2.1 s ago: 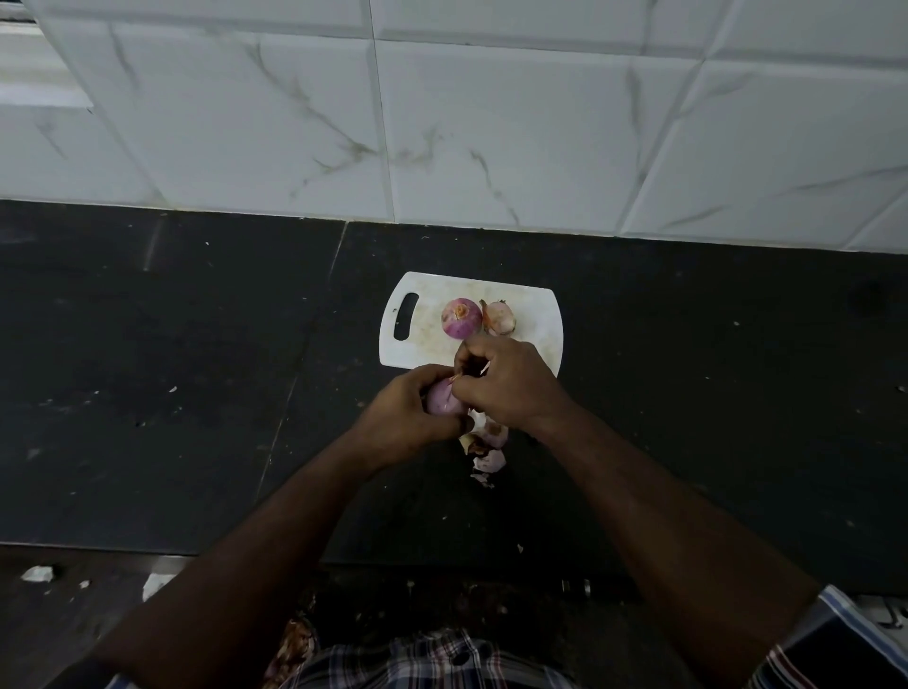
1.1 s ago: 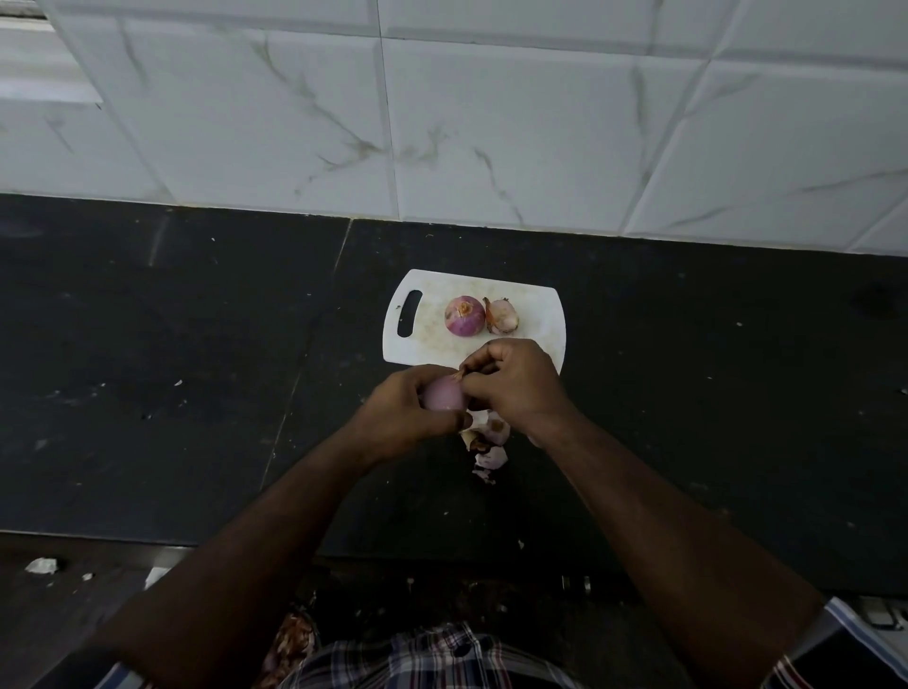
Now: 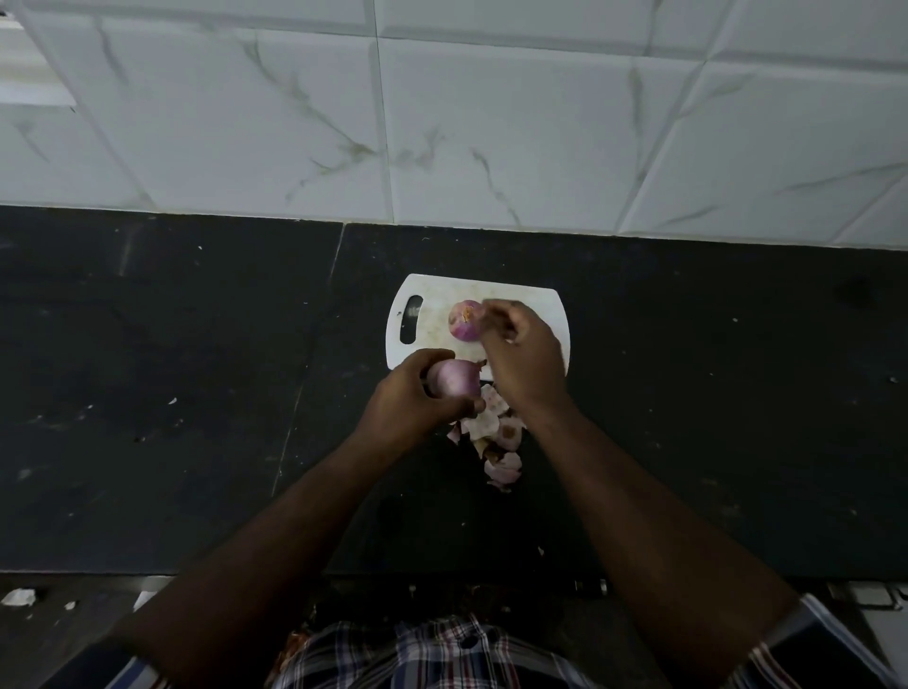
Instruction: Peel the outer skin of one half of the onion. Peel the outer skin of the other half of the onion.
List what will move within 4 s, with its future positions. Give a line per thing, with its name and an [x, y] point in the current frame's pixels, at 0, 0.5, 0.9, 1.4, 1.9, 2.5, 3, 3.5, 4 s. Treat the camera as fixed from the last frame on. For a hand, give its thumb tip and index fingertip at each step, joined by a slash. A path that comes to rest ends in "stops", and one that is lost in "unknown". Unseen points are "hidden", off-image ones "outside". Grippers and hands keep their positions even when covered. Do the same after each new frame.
pale purple onion half: [455, 379] [413, 365] [413, 337] [436, 303] [502, 287] [499, 302] stops
onion half with brownish-pink skin: [506, 320] [506, 320] [506, 320] [506, 320] [526, 322] [523, 325] [457, 360] [481, 378] [499, 379]
left hand: [487, 409]/[457, 357] [441, 393]/[421, 343] [442, 351]/[416, 318] [462, 315]/[433, 291] [510, 300]/[503, 273] [490, 283]/[491, 273] [443, 346]/[454, 346] [473, 386]/[482, 366] [494, 379]/[504, 363]
right hand: [477, 309]/[480, 305] [492, 291]/[487, 287] [511, 335]/[509, 332] [511, 340]/[519, 299] [512, 333]/[523, 307] [529, 309]/[525, 308] [470, 343]/[464, 338] [501, 369]/[492, 364] [521, 367]/[516, 362]

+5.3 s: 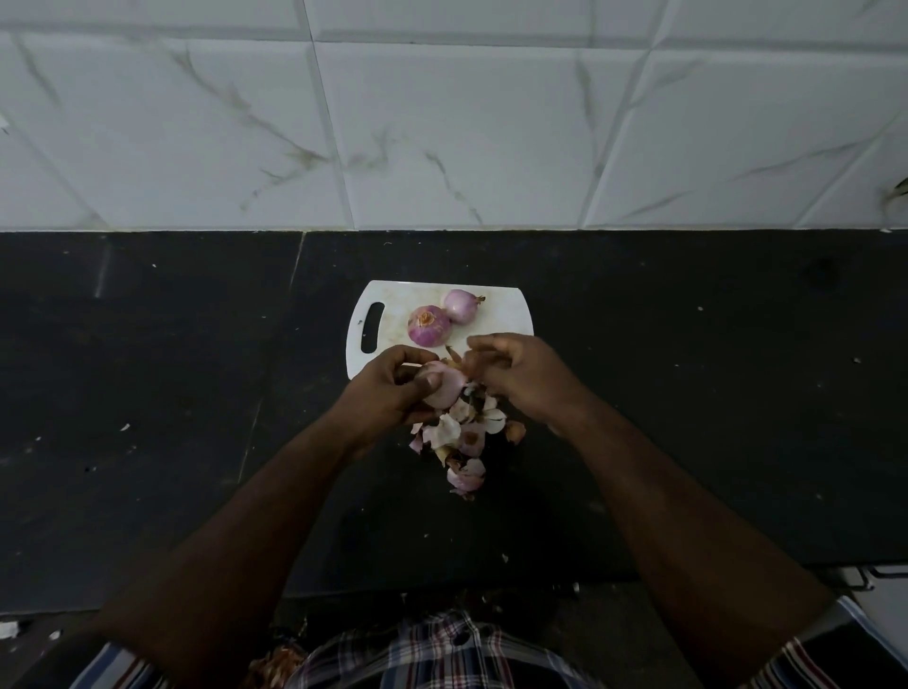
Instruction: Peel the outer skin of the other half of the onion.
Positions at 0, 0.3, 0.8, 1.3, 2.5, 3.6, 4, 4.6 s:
onion half with brownish-pink skin: [443, 384] [443, 384] [434, 377] [410, 382] [413, 381] [425, 375] stops
left hand: [435, 378]/[434, 369] [437, 381]/[442, 362] [424, 369]/[438, 359] [399, 390]/[426, 361] [424, 397]/[431, 363] [421, 374]/[430, 357] [439, 391]/[429, 350] [429, 408]/[437, 357]
right hand: [464, 364]/[466, 342] [459, 367]/[458, 371] [468, 356]/[463, 361] [484, 362]/[479, 361] [428, 372]/[422, 367] [445, 358]/[443, 363] [431, 358]/[448, 370] [429, 370]/[422, 367]

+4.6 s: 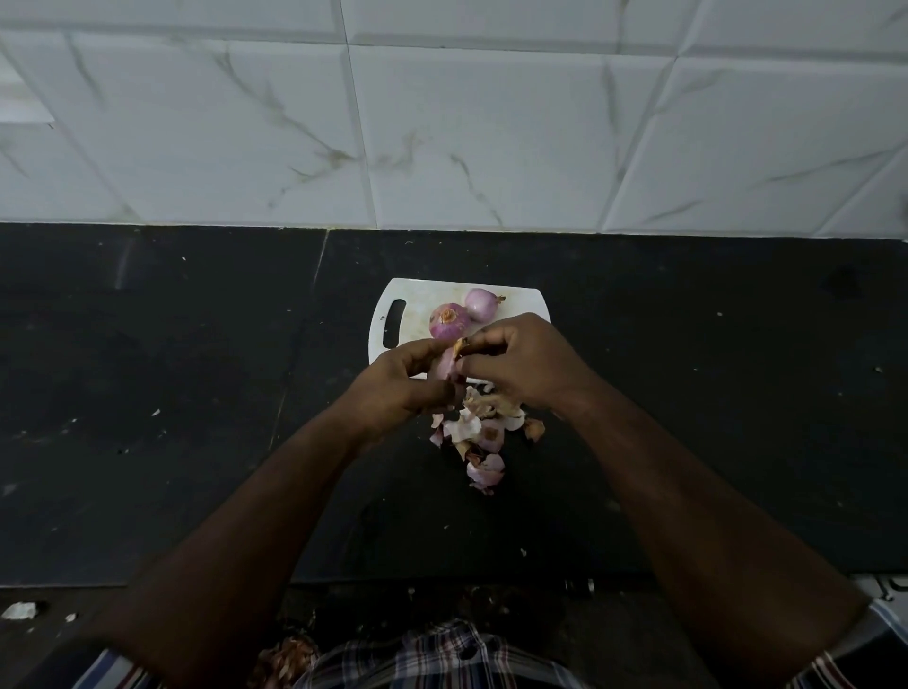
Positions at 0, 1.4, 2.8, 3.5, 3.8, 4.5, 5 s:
left hand: [455, 400]/[463, 352] [469, 402]/[480, 380] [466, 399]/[466, 353] [448, 395]/[463, 362] [448, 388]/[464, 366] [439, 363]/[456, 357] [429, 350]/[455, 355]
right hand: [457, 363]/[450, 360] [446, 369]/[444, 348] [470, 347]/[466, 352] [483, 353]/[483, 353] [464, 359]/[453, 343] [464, 366]/[461, 349] [464, 367]/[455, 351]

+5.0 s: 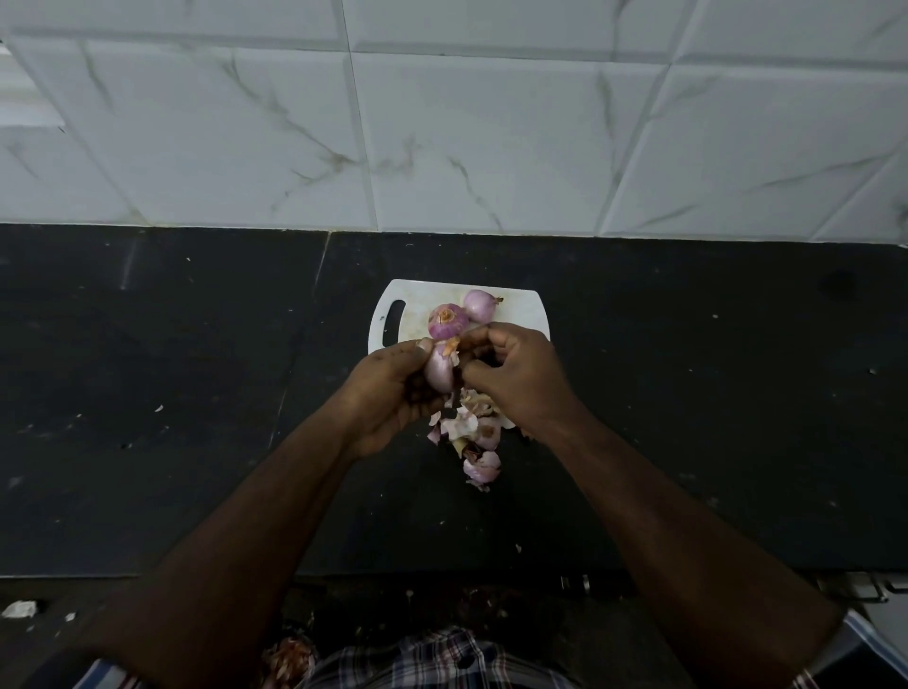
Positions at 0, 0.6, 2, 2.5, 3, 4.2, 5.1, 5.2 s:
onion half with brownish-pink skin: [441, 368] [438, 367] [453, 365] [445, 347] [452, 354] [453, 357] [446, 362] [446, 364]
left hand: [426, 347]/[452, 353] [459, 401]/[456, 351] [442, 363]/[452, 363] [438, 340]/[444, 348] [436, 341]/[448, 356] [440, 348]/[447, 361] stops
right hand: [460, 363]/[451, 348] [449, 362]/[458, 348] [444, 389]/[461, 364] [454, 379]/[468, 372] [440, 368]/[449, 328] [431, 376]/[452, 348] [420, 385]/[449, 350] [421, 389]/[449, 355]

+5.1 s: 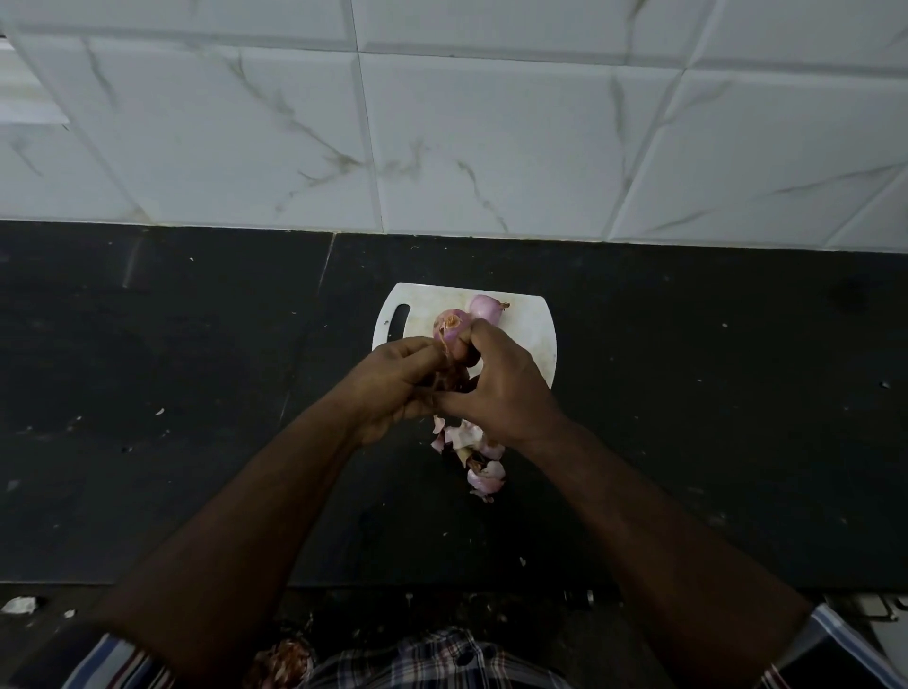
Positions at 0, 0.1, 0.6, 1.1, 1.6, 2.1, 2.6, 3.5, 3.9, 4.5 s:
left hand: [447, 354]/[462, 362] [450, 355]/[462, 365] [449, 349]/[455, 353] [446, 353]/[452, 358] [453, 358]/[460, 361] [448, 349]/[450, 347] [452, 364]/[452, 362] [451, 357]/[446, 356] [456, 361]/[445, 360] [441, 340]/[430, 346]
right hand: [426, 396]/[456, 360] [427, 400]/[456, 365] [439, 384]/[458, 355] [436, 397]/[455, 367] [440, 392]/[462, 369] [442, 365]/[460, 357] [447, 388]/[464, 377] [443, 383]/[462, 378] [443, 385]/[460, 384] [443, 383]/[463, 374]

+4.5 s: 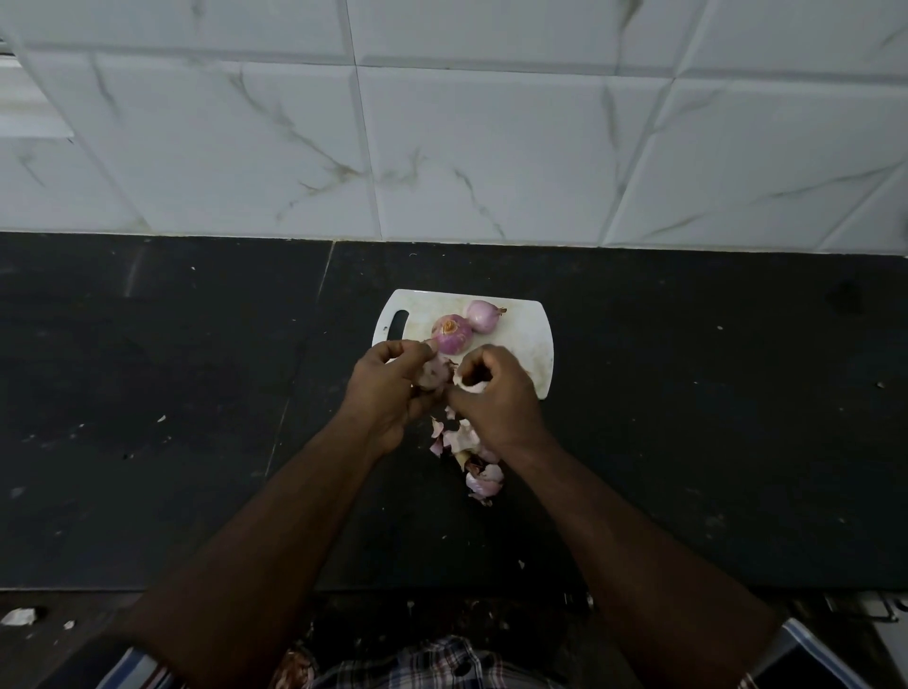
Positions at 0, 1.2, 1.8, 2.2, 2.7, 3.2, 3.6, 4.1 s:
left hand: [438, 344]/[427, 350] [431, 358]/[439, 357] [434, 381]/[439, 348] [444, 387]/[454, 348] [444, 378]/[444, 346] [447, 396]/[454, 360] [450, 386]/[459, 364] [449, 391]/[462, 358]
right hand: [440, 386]/[460, 377] [437, 365]/[450, 344] [443, 379]/[442, 337] [442, 380]/[444, 345] [463, 376]/[452, 354] [442, 387]/[442, 356] [447, 390]/[430, 360] [441, 379]/[436, 354]

